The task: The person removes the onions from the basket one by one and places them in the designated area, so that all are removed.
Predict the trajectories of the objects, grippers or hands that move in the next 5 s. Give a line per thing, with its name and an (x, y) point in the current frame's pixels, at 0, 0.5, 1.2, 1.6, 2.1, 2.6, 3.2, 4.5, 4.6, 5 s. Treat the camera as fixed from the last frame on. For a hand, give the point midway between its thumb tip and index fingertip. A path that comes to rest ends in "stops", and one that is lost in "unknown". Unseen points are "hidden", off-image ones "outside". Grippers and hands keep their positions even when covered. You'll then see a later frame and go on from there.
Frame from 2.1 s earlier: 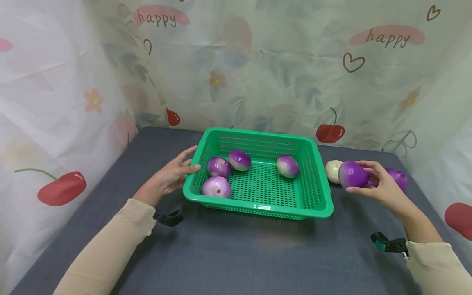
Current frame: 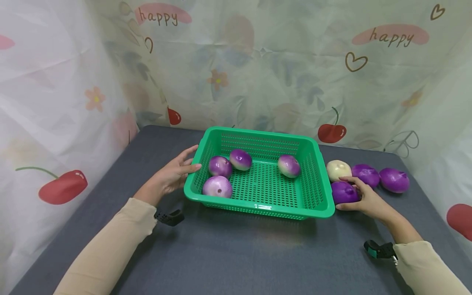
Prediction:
cream and purple onion: (289, 166) (289, 166) (289, 166) (289, 166) (289, 166) (289, 166) (284, 165) (343, 128) (350, 130) (384, 153)
right hand: (336, 189) (336, 188) (339, 151) (303, 131) (278, 142) (277, 158) (277, 164) (342, 127) (349, 129) (386, 153)

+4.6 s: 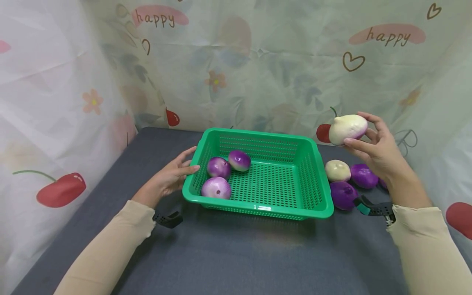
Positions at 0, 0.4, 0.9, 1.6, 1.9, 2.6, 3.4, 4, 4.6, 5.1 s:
cream and purple onion: (348, 129) (383, 152) (387, 184) (375, 199) stops
right hand: (347, 129) (384, 153) (385, 181) (373, 197) (371, 198) (366, 198) (378, 186) (349, 137) (282, 122) (235, 145)

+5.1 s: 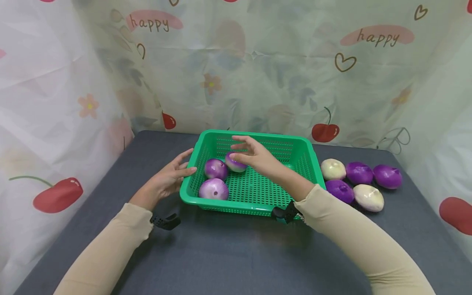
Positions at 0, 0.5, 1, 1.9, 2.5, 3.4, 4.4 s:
lilac and purple onion: (213, 191) (213, 191) (213, 191) (213, 191) (213, 190) (217, 190) (252, 156)
right hand: (231, 147) (223, 163) (222, 172) (221, 181) (220, 185) (219, 186) (250, 151)

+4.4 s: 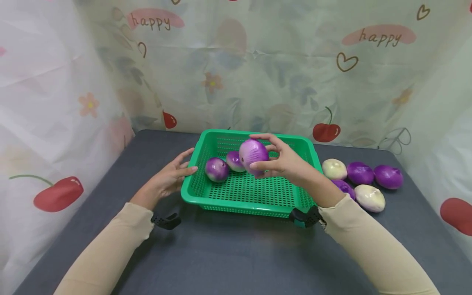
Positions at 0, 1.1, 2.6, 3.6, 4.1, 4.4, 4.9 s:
lilac and purple onion: (253, 156) (355, 147) (403, 194) (398, 198) stops
right hand: (251, 151) (355, 138) (399, 188) (394, 191) (394, 190) (397, 189) (382, 160)

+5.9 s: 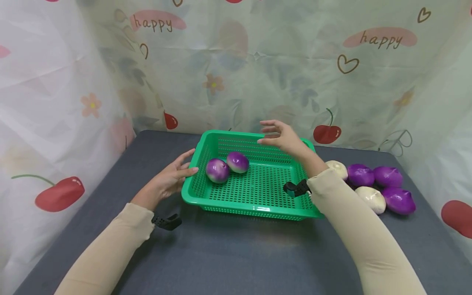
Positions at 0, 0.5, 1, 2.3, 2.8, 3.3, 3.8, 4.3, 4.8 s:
purple and cream pointed onion: (237, 162) (237, 162) (238, 162) (251, 137) (308, 136) (354, 159) (367, 186) (358, 208) (348, 218)
right hand: (259, 133) (237, 147) (235, 157) (252, 134) (309, 135) (354, 158) (366, 183) (353, 202) (345, 214)

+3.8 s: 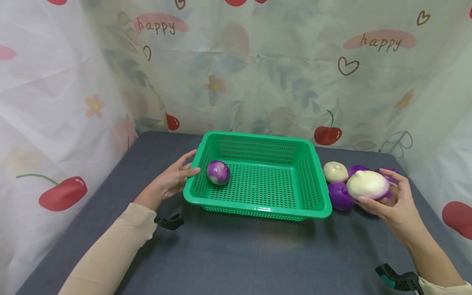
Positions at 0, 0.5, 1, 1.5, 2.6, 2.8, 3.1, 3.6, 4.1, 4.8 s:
purple and cream pointed onion: (368, 187) (359, 209) (348, 218) (345, 222) stops
right hand: (366, 184) (353, 203) (346, 215) (343, 219) (343, 217) (345, 211) (343, 182) (287, 141) (230, 145) (214, 166)

